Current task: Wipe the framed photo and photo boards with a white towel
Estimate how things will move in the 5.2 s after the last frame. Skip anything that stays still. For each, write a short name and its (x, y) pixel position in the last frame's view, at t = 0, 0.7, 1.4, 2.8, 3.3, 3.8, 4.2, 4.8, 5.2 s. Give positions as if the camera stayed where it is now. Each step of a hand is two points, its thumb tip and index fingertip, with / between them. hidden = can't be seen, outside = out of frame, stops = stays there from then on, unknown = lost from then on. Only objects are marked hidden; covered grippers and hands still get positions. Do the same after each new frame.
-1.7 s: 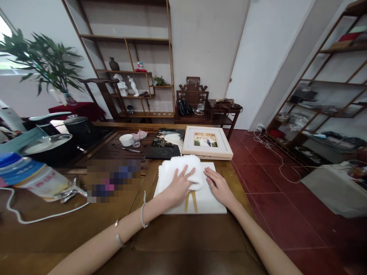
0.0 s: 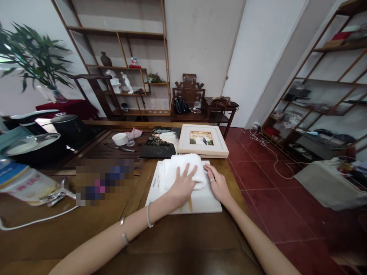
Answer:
white towel: (182, 173) (184, 171) (182, 180) (180, 203) (175, 171) (172, 202) (168, 169) (160, 186) (154, 185)
left hand: (190, 186)/(196, 184) (190, 188)/(198, 183) (190, 197)/(199, 191) (196, 217)/(197, 211) (182, 185)/(190, 178) (179, 231)/(185, 221) (173, 185)/(184, 181) (162, 200)/(176, 195) (154, 198)/(173, 196)

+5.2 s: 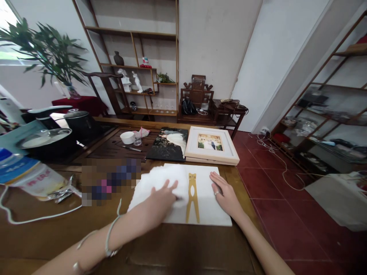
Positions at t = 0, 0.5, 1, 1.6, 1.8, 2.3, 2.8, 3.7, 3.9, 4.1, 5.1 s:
white towel: (161, 189) (168, 178) (188, 174) (180, 176) (186, 204) (190, 182) (189, 214) (192, 199) (194, 176) (195, 173) (186, 189)
left hand: (161, 204)/(179, 203) (169, 194)/(182, 190) (195, 185)/(200, 186) (187, 193)/(198, 188) (193, 239)/(203, 225) (197, 202)/(206, 196) (203, 250)/(207, 234) (203, 226)/(209, 221) (203, 194)/(211, 190) (208, 187)/(213, 184) (192, 206)/(204, 201)
right hand: (212, 184)/(208, 175) (212, 184)/(208, 175) (213, 185)/(208, 175) (213, 184)/(208, 175) (214, 184)/(208, 176) (215, 185)/(208, 175) (214, 184)/(208, 175) (219, 180)/(214, 174) (218, 181)/(212, 176) (217, 182)/(209, 180) (214, 183)/(208, 180)

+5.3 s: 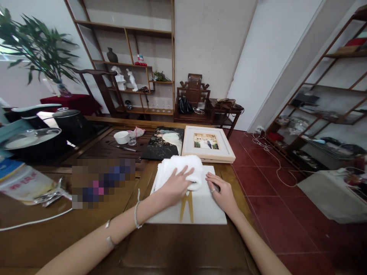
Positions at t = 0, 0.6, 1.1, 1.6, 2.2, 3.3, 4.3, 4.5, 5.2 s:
white towel: (179, 173) (175, 192) (167, 218) (162, 174) (158, 186) (167, 176) (181, 198) (181, 176) (176, 193)
left hand: (183, 187)/(192, 185) (179, 212)/(192, 204) (166, 252)/(182, 237) (164, 185)/(169, 189) (159, 197)/(168, 201) (177, 177)/(179, 180) (190, 223)/(203, 215) (187, 191)/(197, 186) (180, 209)/(198, 202)

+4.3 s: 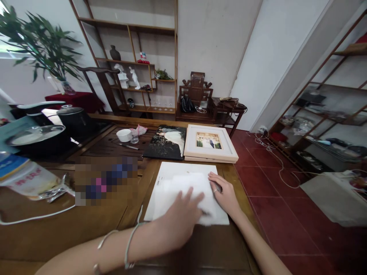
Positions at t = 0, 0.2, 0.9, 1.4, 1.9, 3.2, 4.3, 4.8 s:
white towel: (183, 197) (183, 175) (178, 192) (174, 224) (182, 180) (190, 209) (185, 174) (187, 186)
left hand: (192, 222)/(205, 214) (189, 190)/(199, 186) (182, 208)/(200, 202) (179, 248)/(186, 250) (186, 206)/(198, 202) (197, 237)/(212, 229) (190, 190)/(201, 186) (189, 204)/(201, 205)

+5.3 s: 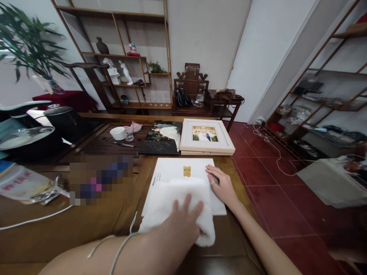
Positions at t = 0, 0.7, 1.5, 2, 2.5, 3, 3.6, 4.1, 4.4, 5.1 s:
white towel: (180, 208) (177, 200) (174, 199) (172, 175) (169, 181) (160, 206) (158, 190) (154, 180) (185, 180) (185, 185)
left hand: (181, 249)/(197, 228) (177, 230)/(194, 220) (172, 236)/(191, 219) (171, 192)/(187, 191) (166, 197)/(182, 197) (158, 233)/(174, 228) (155, 210)/(170, 209) (166, 180)/(169, 180) (185, 193)/(194, 197) (177, 210)/(201, 206)

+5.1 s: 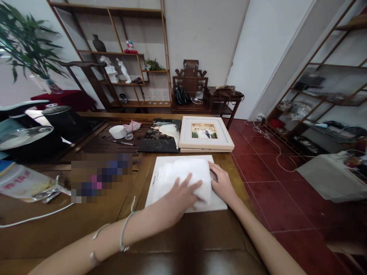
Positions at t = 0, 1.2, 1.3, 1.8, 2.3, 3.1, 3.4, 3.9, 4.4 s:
white towel: (185, 182) (184, 204) (185, 193) (193, 176) (183, 171) (173, 169) (177, 213) (167, 173) (168, 176)
left hand: (177, 206)/(200, 202) (199, 236)/(207, 222) (197, 221)/(206, 209) (206, 197)/(209, 193) (189, 189)/(199, 185) (178, 189)/(193, 184) (181, 246)/(195, 242) (169, 194)/(185, 187) (160, 193)/(186, 193)
right hand: (210, 174)/(203, 168) (209, 172)/(202, 169) (209, 171)/(203, 168) (221, 163)/(213, 159) (210, 170)/(204, 167) stops

